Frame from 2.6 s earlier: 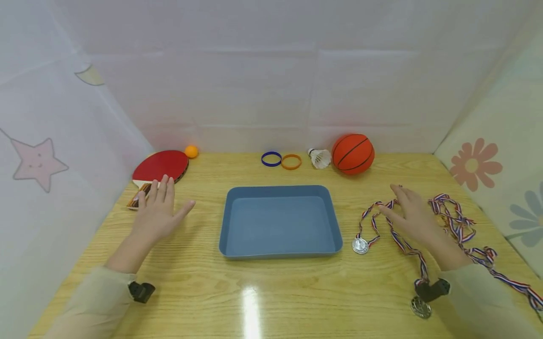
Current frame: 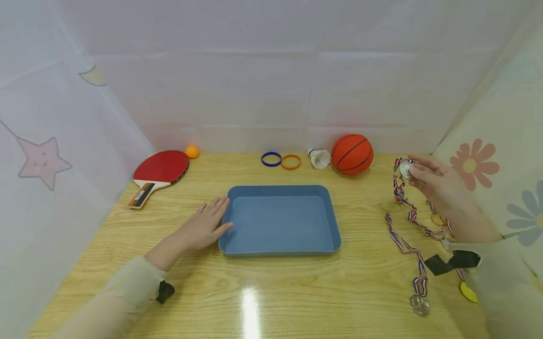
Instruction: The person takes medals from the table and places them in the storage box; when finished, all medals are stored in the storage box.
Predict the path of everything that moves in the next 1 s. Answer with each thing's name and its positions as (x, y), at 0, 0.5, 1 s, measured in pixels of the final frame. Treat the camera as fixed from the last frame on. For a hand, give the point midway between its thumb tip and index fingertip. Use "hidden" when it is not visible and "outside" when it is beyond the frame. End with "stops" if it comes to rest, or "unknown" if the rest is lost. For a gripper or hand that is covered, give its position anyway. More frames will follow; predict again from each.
silver medal with striped ribbon: (406, 169) (405, 139) (361, 126)
right hand: (404, 162) (402, 130) (356, 115)

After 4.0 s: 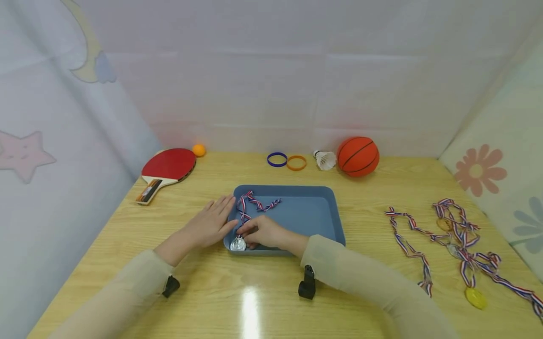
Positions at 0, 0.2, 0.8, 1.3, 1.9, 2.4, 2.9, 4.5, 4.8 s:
silver medal with striped ribbon: (422, 309) (422, 309) (422, 309) (422, 309) (422, 309) (422, 309) (422, 309) hidden (390, 236)
right hand: (233, 238) (234, 238) (242, 231) (291, 216) (368, 223) (406, 244) (417, 264) unknown

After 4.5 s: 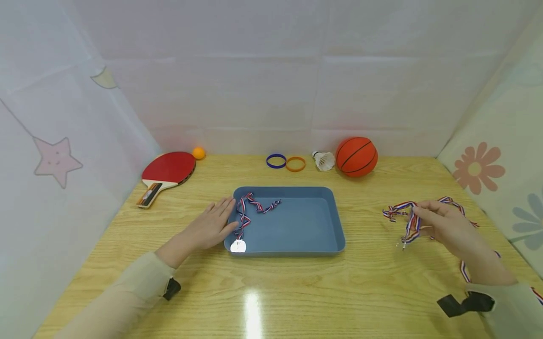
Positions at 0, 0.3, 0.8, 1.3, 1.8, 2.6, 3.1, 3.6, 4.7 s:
silver medal with striped ribbon: hidden (388, 234) (347, 234) (295, 241) (272, 245) (258, 245) stops

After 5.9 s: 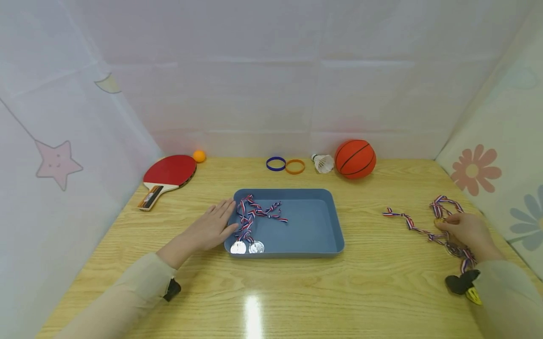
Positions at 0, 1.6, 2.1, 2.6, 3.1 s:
bronze medal with striped ribbon: (441, 223) (457, 185) (448, 167) (438, 146) hidden
right hand: (434, 223) (452, 180) unknown

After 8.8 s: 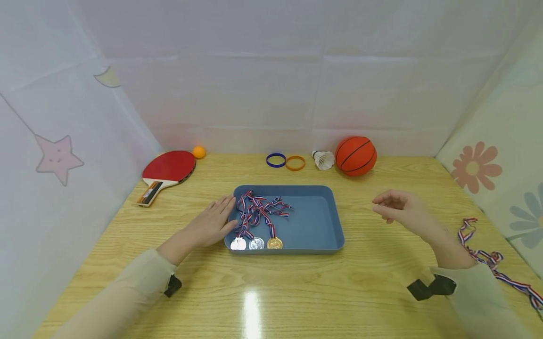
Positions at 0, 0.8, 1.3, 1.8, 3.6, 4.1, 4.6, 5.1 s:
silver medal with striped ribbon: (452, 247) (452, 247) (454, 246) (455, 245) (424, 194) (399, 183) (366, 183) (327, 179)
right hand: (366, 206) (442, 237) (442, 245) (444, 244) (416, 185) (394, 175) (357, 174) (318, 171)

